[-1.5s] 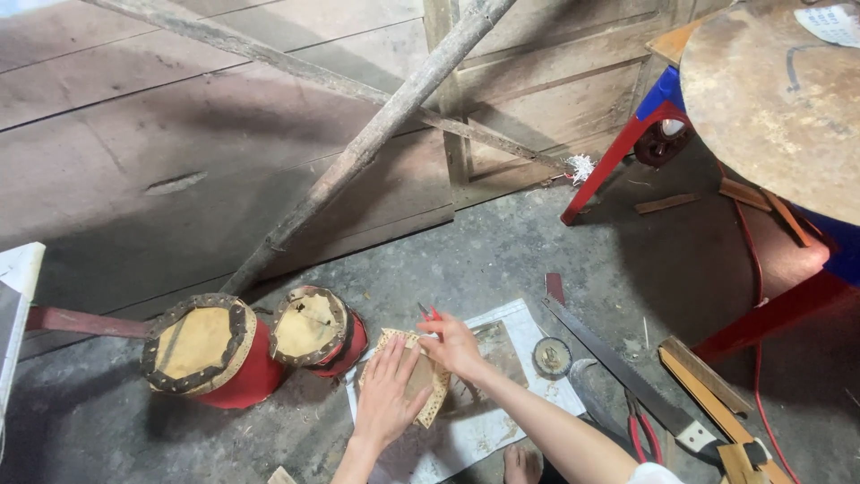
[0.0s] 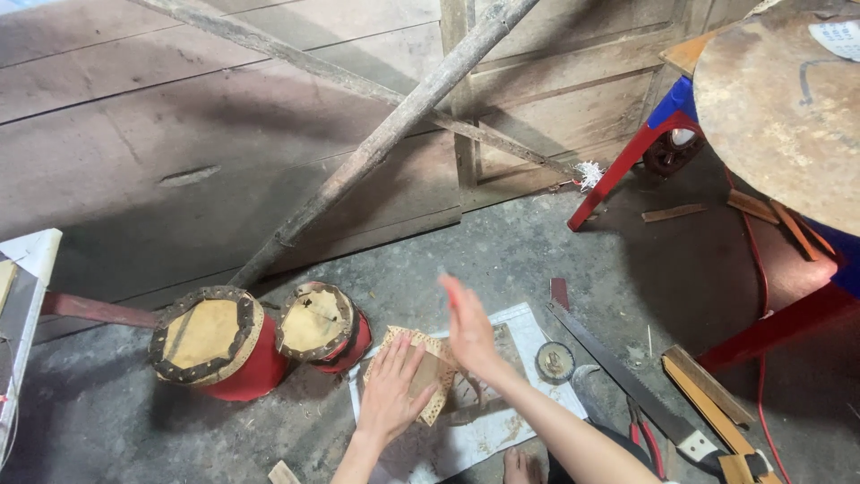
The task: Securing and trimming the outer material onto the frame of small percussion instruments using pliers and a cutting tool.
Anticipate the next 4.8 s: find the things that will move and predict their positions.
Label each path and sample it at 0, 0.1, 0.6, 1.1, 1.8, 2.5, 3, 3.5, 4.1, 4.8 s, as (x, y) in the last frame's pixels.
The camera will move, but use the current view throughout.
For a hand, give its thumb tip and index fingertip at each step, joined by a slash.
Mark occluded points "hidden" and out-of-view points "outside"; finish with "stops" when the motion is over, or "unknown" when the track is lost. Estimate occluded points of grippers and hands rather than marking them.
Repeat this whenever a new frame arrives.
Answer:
red-handled cutting knife: (450, 304) (476, 301) (471, 424) (452, 393) (455, 390) (453, 394) (451, 374) stops
right hand: (455, 311)/(442, 277) (461, 314)/(474, 268) (475, 427)/(457, 431) (455, 399)/(442, 402) (457, 398)/(445, 405) (455, 401)/(445, 411) (453, 384)/(445, 395) stops

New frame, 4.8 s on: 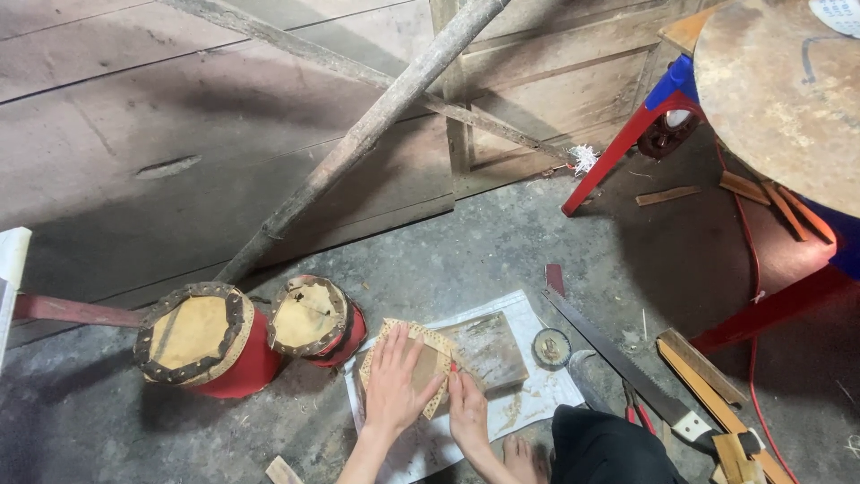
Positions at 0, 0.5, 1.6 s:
red-handled cutting knife: (454, 367) (472, 405) outside
right hand: (454, 379)/(447, 387) (478, 410)/(470, 433) (631, 449)/(631, 445)

